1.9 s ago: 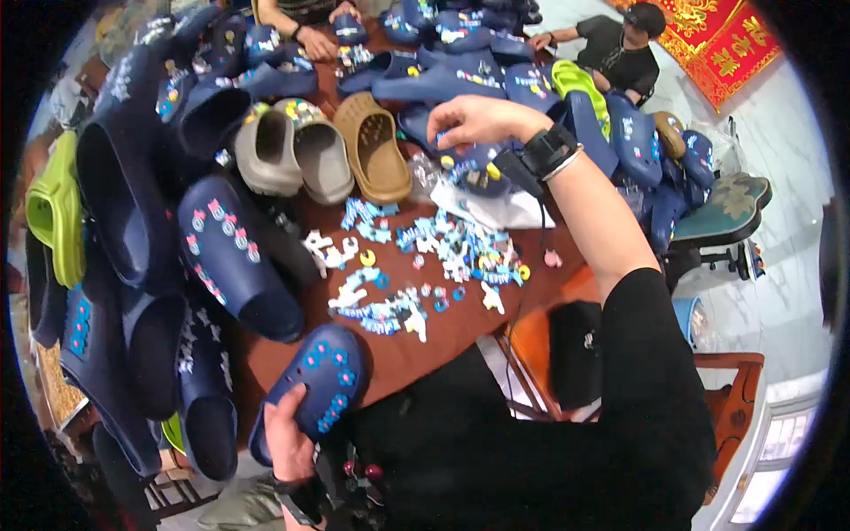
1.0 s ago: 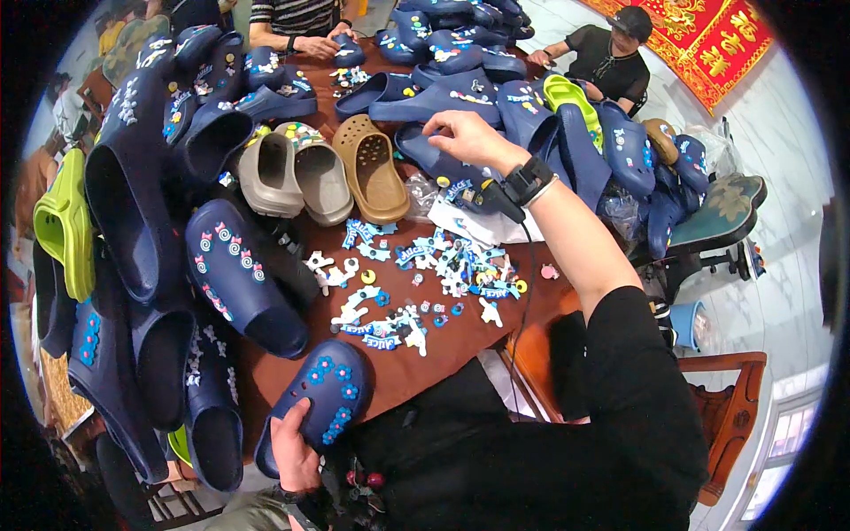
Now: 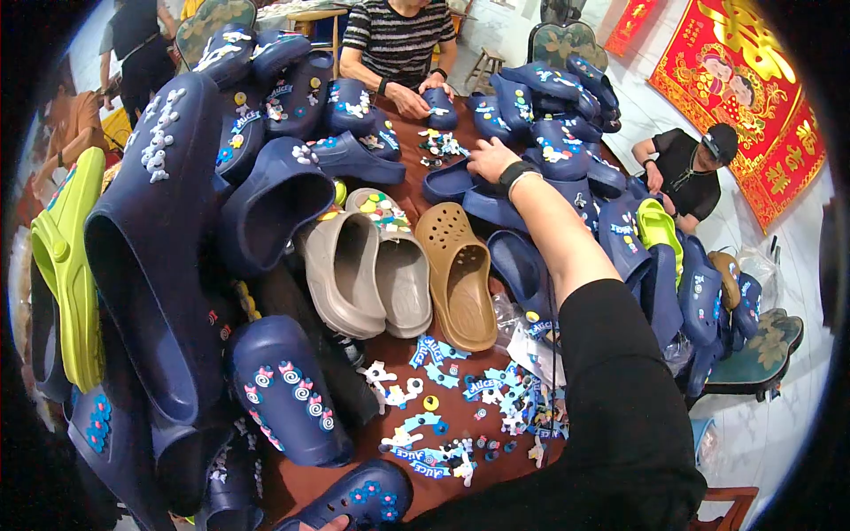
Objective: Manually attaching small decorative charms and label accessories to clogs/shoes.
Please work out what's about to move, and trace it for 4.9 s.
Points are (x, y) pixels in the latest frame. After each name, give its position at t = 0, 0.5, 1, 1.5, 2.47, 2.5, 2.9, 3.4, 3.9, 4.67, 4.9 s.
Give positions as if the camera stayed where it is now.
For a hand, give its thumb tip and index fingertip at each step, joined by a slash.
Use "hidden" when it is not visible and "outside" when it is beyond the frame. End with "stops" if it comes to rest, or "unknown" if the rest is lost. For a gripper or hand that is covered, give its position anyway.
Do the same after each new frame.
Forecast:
navy clog with yellow charms: (460, 179) (470, 126) (475, 106) (489, 108) (476, 179) (476, 179) (476, 179) hidden hidden hidden hidden
left hand: (341, 518)/(349, 511) (343, 522)/(347, 513) (340, 521)/(340, 512) (344, 519)/(345, 517) (334, 509)/(328, 492) (334, 508)/(328, 492) (331, 508)/(328, 492) (327, 508)/(323, 491) (328, 509)/(325, 491) (340, 525)/(338, 507) (339, 524)/(337, 504)
right hand: (478, 172)/(475, 173) (486, 119)/(485, 118) (482, 105)/(464, 109) (496, 115)/(478, 113) (558, 259)/(562, 247) (564, 279)/(568, 266) (656, 357)/(661, 343) (662, 445)/(669, 435) (572, 466)/(580, 448) (531, 429)/(540, 413) (467, 485)/(466, 468)

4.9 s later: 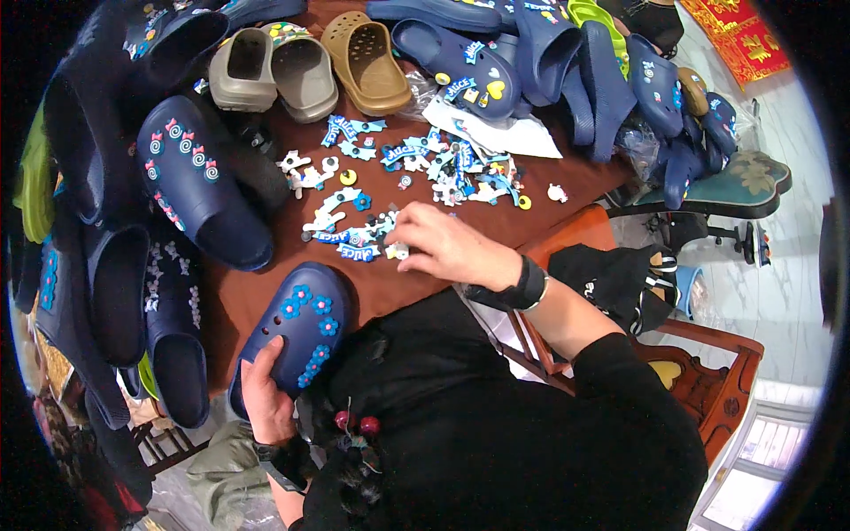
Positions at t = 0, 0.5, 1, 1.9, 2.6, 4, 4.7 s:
small round blue and black charm: hidden (307, 236) (307, 236) (307, 236) (307, 236) (365, 174) (359, 181)
round yellow charm: (348, 177) (348, 177) (348, 177) (380, 163) (377, 174) stops
right hand: (405, 270)/(397, 244) (421, 217)/(411, 205) (369, 210)/(374, 190) (382, 166)/(379, 156) (320, 241)/(319, 222) (364, 143)/(330, 165) (371, 149)/(340, 179)

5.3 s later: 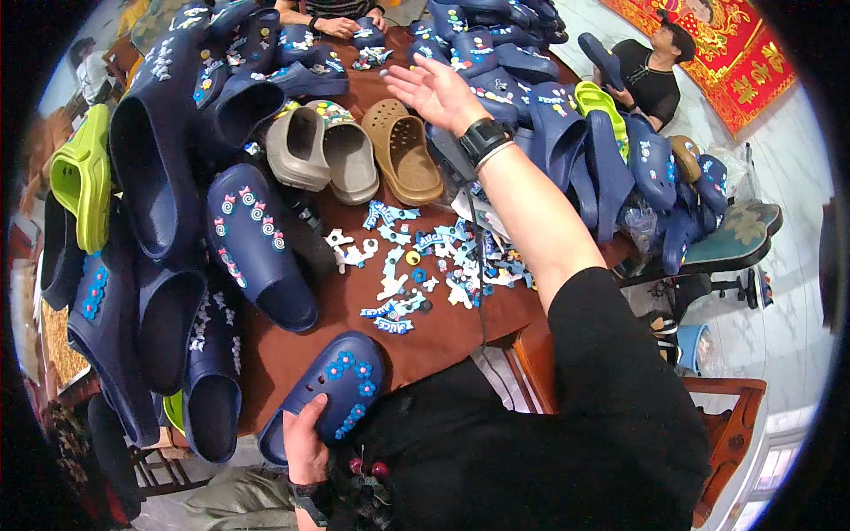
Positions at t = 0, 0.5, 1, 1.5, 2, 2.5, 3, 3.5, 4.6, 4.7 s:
white figure charm: (369, 247) (369, 247) (369, 247) (377, 246) (396, 230) hidden hidden hidden hidden hidden
right hand: (418, 56)/(404, 62) (434, 180)/(415, 181) (407, 276)/(403, 266) (380, 246)/(371, 240) (401, 232)/(397, 228) (378, 150)/(375, 151) (367, 271)/(351, 259) (449, 254)/(430, 233) (399, 305)/(396, 302) (411, 300)/(410, 289)

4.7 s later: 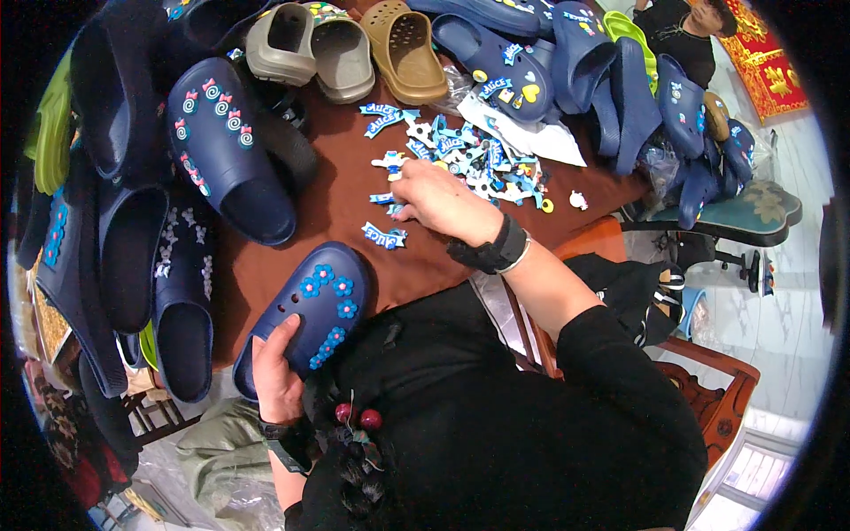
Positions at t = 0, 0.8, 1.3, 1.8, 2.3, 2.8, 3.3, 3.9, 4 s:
navy clog with blue flower charms: (307, 313) (305, 314) (313, 310) (323, 306) (336, 297) stops
blue Alice banner charm: (384, 238) (384, 238) (384, 238) (388, 218) (350, 204) stops
left hand: (294, 319)/(294, 301) (291, 320)/(291, 302) (290, 314)/(294, 300) (300, 311)/(303, 298) (313, 296)/(316, 287) stops
right hand: (404, 212)/(403, 200) (437, 249)/(435, 240) (418, 257)/(414, 237) (402, 237)/(410, 229) (433, 219)/(431, 195) (427, 229)/(418, 194) (408, 249)/(392, 224) (475, 265)/(472, 228) (471, 266)/(467, 229)

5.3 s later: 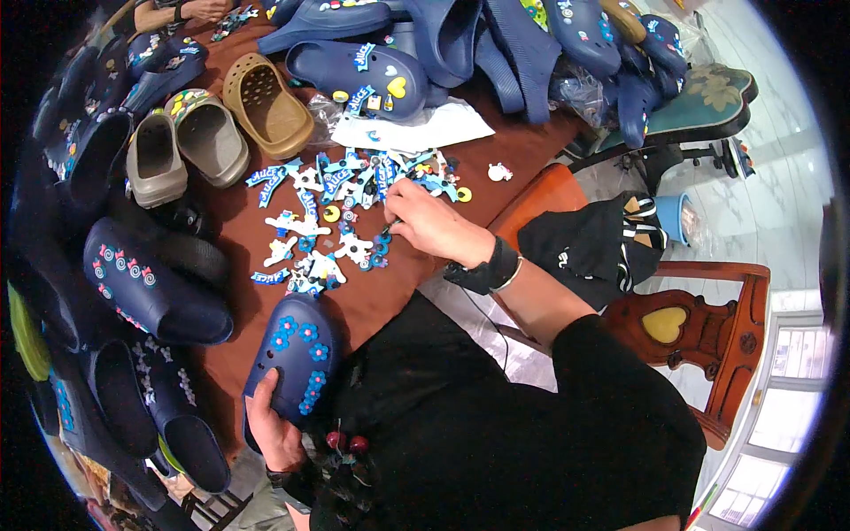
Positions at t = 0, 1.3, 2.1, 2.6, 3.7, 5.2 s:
white plastic pouch: (390, 134) (388, 136) (366, 130) (390, 114) (551, 161) (529, 141)
right hand: (392, 232)/(395, 220) (423, 131)/(426, 125) (376, 155)/(385, 148) (437, 93)/(440, 96) (568, 184)/(568, 180) (401, 181)/(411, 166)

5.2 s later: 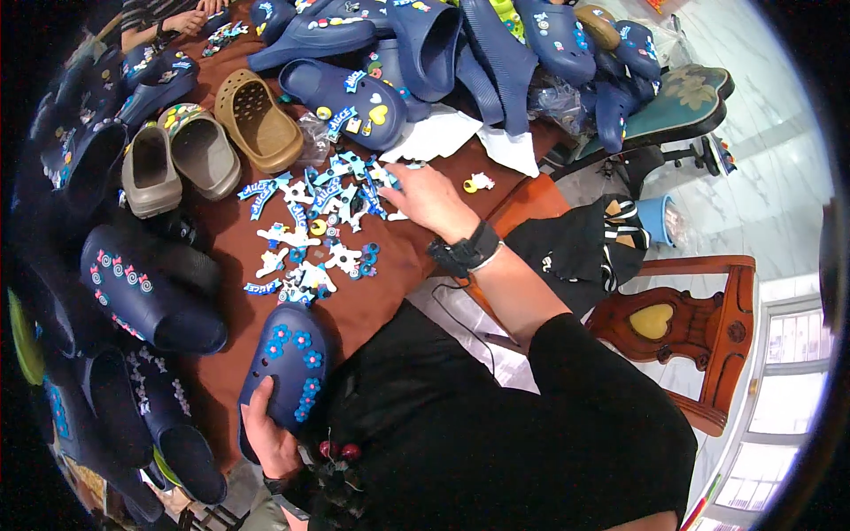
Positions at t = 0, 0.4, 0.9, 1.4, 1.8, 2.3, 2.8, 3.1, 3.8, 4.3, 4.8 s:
right hand: (386, 192)/(395, 178) (396, 241)/(382, 214) (372, 204)/(361, 201) (354, 184)/(365, 176) (405, 120)/(407, 137) (377, 187)/(372, 182) (348, 213)/(340, 207) (366, 217)/(365, 209) (335, 182)/(336, 172) (353, 176)/(362, 173) (338, 153)/(336, 154)

